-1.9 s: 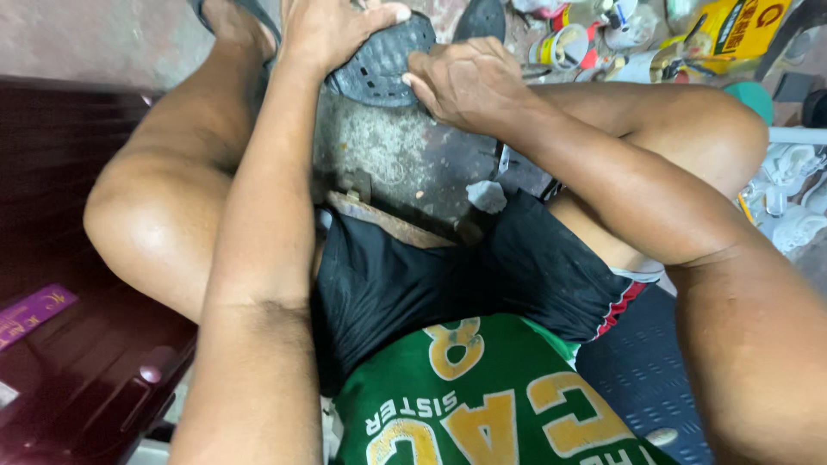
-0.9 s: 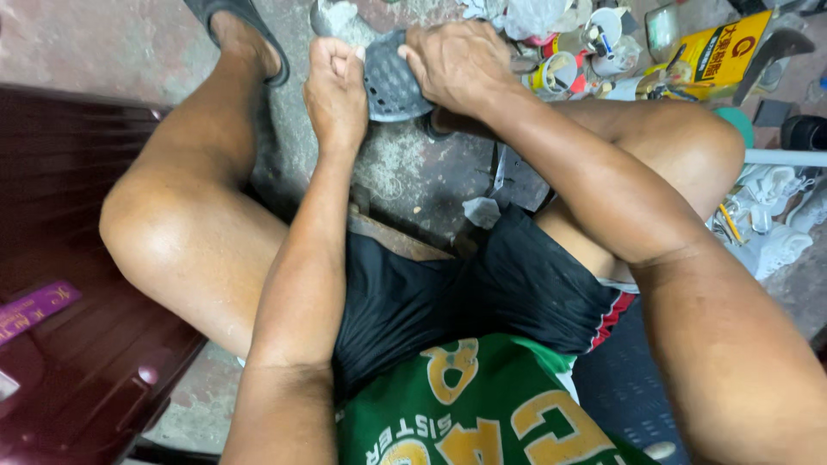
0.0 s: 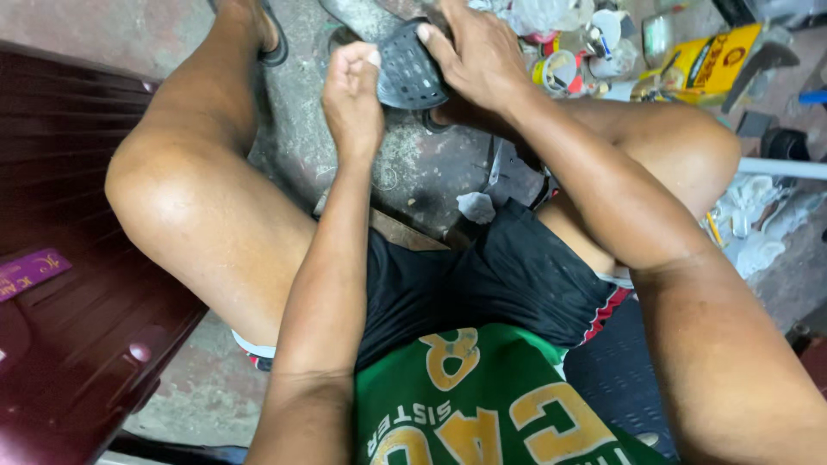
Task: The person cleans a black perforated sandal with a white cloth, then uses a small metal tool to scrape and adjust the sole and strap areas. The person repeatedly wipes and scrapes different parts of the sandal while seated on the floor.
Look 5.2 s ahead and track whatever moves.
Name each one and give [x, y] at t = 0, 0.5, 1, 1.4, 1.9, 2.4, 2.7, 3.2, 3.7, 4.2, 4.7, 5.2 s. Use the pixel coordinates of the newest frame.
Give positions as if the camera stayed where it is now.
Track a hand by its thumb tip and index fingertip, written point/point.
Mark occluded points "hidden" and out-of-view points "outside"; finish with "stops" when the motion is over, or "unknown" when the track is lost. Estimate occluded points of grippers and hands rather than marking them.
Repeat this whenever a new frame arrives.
black perforated sandal piece: [408, 70] [413, 74] [415, 88] [415, 86] [412, 86] [411, 83] [410, 87] [411, 85] [409, 75] [414, 81] [414, 73] [410, 80]
left hand: [374, 58]/[371, 50] [374, 45]/[366, 58] [378, 46]/[365, 67] [378, 47]/[364, 68] [377, 45]/[363, 66] [379, 44]/[366, 64] [381, 40]/[367, 60] [371, 40]/[364, 62] [367, 45]/[362, 44] [377, 35]/[347, 33] [373, 32]/[359, 45] [370, 33]/[361, 51]
right hand: [422, 32]/[436, 13] [416, 46]/[433, 39] [417, 51]/[439, 46] [425, 65]/[446, 64] [428, 62]/[443, 59] [421, 58]/[436, 55] [422, 70]/[439, 65] [419, 48]/[439, 45] [427, 50]/[445, 49] [426, 52]/[444, 48] [422, 56]/[441, 50] [423, 63]/[444, 61]

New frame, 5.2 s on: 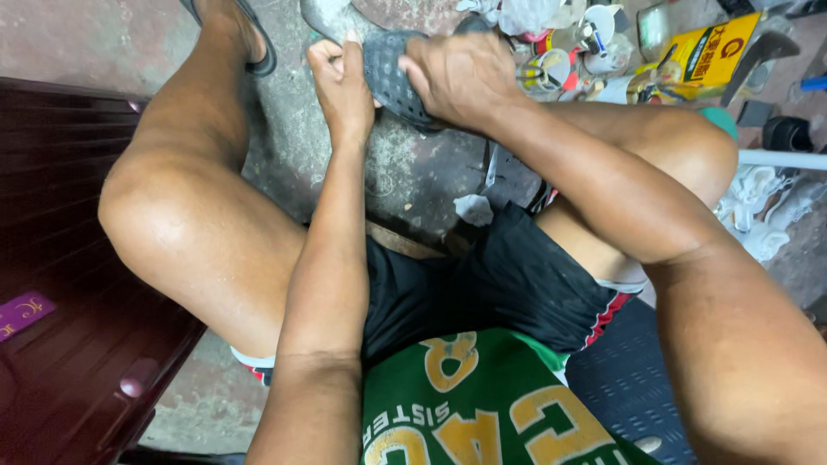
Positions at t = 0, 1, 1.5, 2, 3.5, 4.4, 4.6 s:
black perforated sandal piece: [393, 80] [393, 81] [403, 76] [406, 106] [402, 115] [400, 99] [400, 85]
left hand: [350, 34]/[343, 53] [350, 40]/[345, 60] [363, 41]/[355, 81] [380, 72]/[379, 60] [394, 82]/[364, 69] [399, 76]/[364, 73] [397, 73]/[369, 80]
right hand: [403, 63]/[425, 61] [403, 52]/[421, 46] [418, 48]/[422, 10] [422, 96]/[426, 92] [414, 76]/[425, 70] [417, 69]/[422, 61] [419, 65]/[426, 56]

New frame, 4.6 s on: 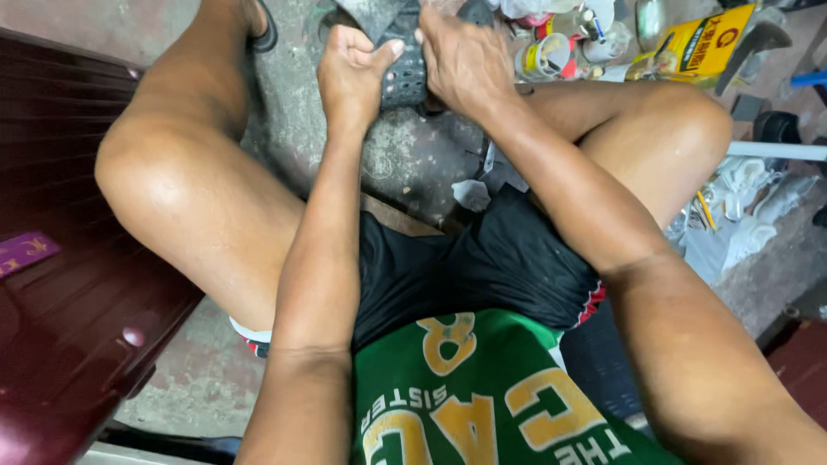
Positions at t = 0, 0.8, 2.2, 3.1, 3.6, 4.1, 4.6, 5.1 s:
left hand: [402, 56]/[374, 62] [392, 53]/[372, 65] [416, 68]/[404, 39] [420, 65]/[405, 35] [419, 59]/[401, 33] [416, 69]/[406, 33] stops
right hand: [424, 46]/[431, 37] [422, 50]/[428, 45] [452, 61]/[460, 55] [442, 57]/[448, 55] [437, 50]/[445, 49] [442, 55]/[453, 45] [445, 58]/[455, 52] [440, 61]/[448, 57]

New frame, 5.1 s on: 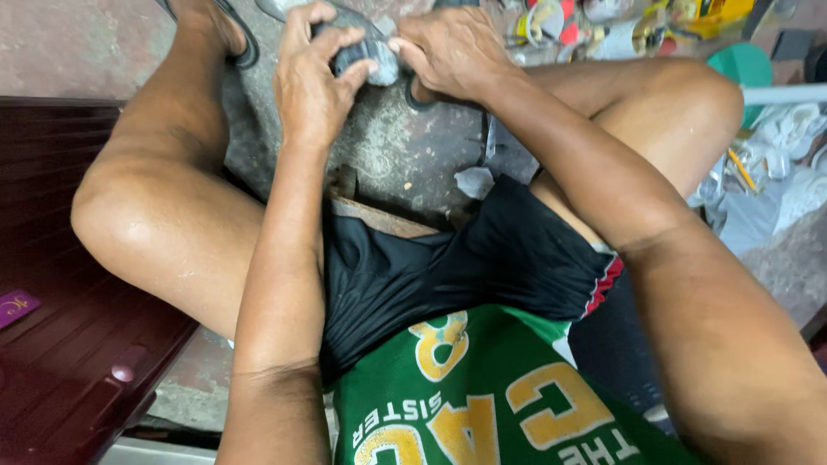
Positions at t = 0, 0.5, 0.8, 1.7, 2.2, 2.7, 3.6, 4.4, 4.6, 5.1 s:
black perforated sandal piece: [350, 53] [348, 53] [346, 55] [349, 53] [350, 52] [351, 56] [355, 56] [359, 73] stops
small metal knife: [385, 40] [384, 49] [382, 44] [383, 36] [383, 36] [384, 42] [395, 38] [376, 35] [374, 29] [369, 43]
left hand: [375, 69]/[353, 32] [373, 68]/[351, 32] [374, 69]/[352, 33] [377, 72]/[356, 33] [375, 73]/[354, 35] [375, 71]/[356, 33] [382, 72]/[348, 37] [344, 48]/[340, 50] [345, 52]/[333, 44] [346, 43]/[310, 42]
right hand: [397, 51]/[408, 44] [395, 51]/[406, 46] [394, 50]/[406, 47] [394, 45]/[410, 43] [394, 48]/[409, 48] [394, 45]/[413, 47] [399, 49]/[409, 48] [390, 55]/[393, 45] [385, 44]/[383, 10] [381, 62]/[372, 32]

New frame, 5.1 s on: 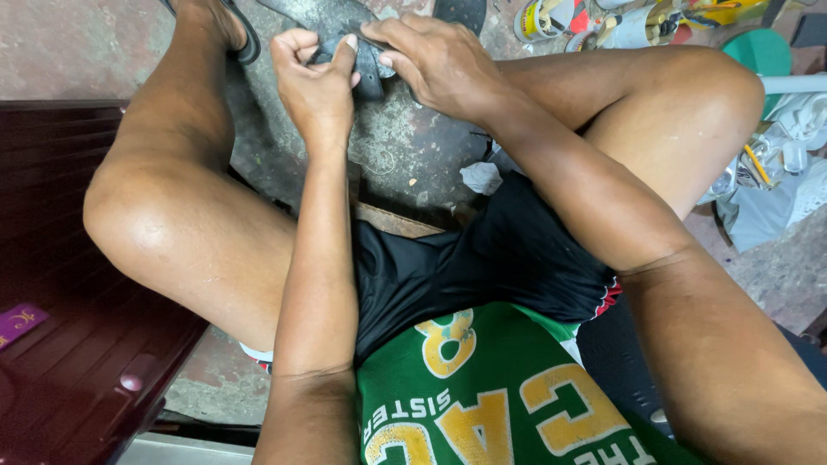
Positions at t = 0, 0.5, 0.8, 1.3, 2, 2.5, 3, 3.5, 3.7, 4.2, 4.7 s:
small metal knife: [373, 41] [378, 45] [375, 29] [378, 50] [378, 48] [377, 35] [377, 42] [381, 36] [384, 24] [388, 47] [382, 30]
right hand: [386, 61]/[377, 30] [391, 63]/[403, 45] [388, 50]/[397, 33] [392, 59]/[399, 39] [400, 58]/[405, 42] [393, 49]/[395, 32] [395, 61]/[397, 40] [394, 51]/[402, 37] [399, 47]/[405, 33] [404, 60]/[415, 45] [397, 49]/[401, 31]

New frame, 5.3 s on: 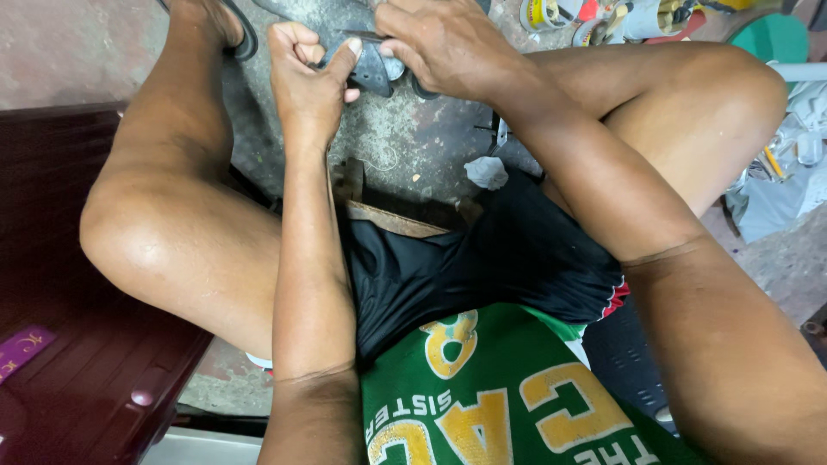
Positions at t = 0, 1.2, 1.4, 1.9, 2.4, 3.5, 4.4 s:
black perforated sandal piece: [368, 68] [372, 66] [367, 61] [364, 55] [365, 50] [357, 55] [345, 52]
small metal knife: [368, 36] [369, 28] [361, 14] [359, 37] [386, 13] hidden hidden
left hand: [355, 40]/[312, 37] [360, 35]/[316, 33] [355, 36]/[313, 28] [349, 39]/[315, 27] [345, 38]/[319, 33] [335, 10]/[319, 42] [344, 4]/[320, 5]
right hand: [383, 46]/[399, 35] [382, 30]/[386, 13] [382, 34]/[387, 16] [383, 56]/[386, 37] [400, 25]/[399, 7] [402, 54]/[398, 38] [391, 36]/[388, 22]

